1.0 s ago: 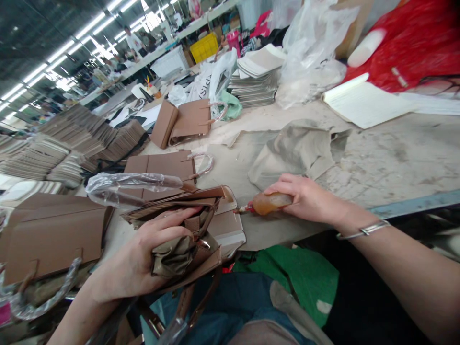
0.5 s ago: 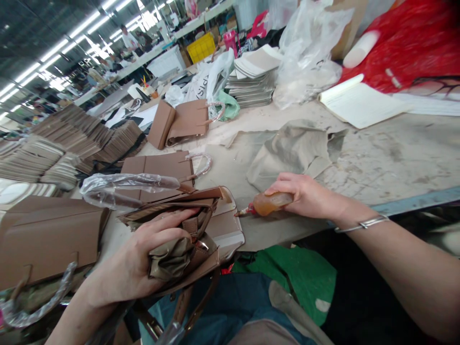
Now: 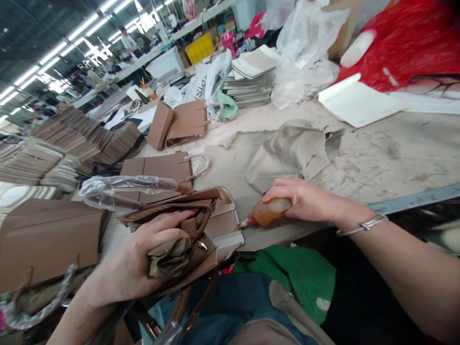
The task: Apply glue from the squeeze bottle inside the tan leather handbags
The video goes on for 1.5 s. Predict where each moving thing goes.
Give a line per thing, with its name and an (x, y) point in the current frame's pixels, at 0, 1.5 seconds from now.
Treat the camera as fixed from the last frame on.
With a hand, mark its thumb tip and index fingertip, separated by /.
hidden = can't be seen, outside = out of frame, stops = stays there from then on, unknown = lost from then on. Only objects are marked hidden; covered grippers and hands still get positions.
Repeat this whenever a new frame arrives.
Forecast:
amber glue squeeze bottle: (269, 211) (277, 199)
tan leather handbag with plastic-wrapped handles: (193, 235) (159, 211)
left hand: (170, 261)/(190, 245) (126, 238)/(136, 224)
right hand: (282, 209)/(264, 205) (293, 201)/(276, 190)

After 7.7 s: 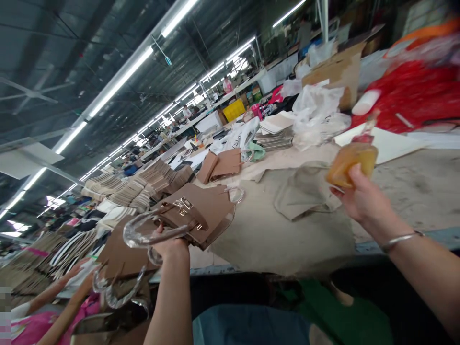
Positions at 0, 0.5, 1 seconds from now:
amber glue squeeze bottle: (352, 161) (373, 177) (380, 190)
tan leather handbag with plastic-wrapped handles: hidden (222, 223) (227, 234)
right hand: (347, 165)/(339, 164) (359, 187)/(378, 191) (359, 211)/(385, 194)

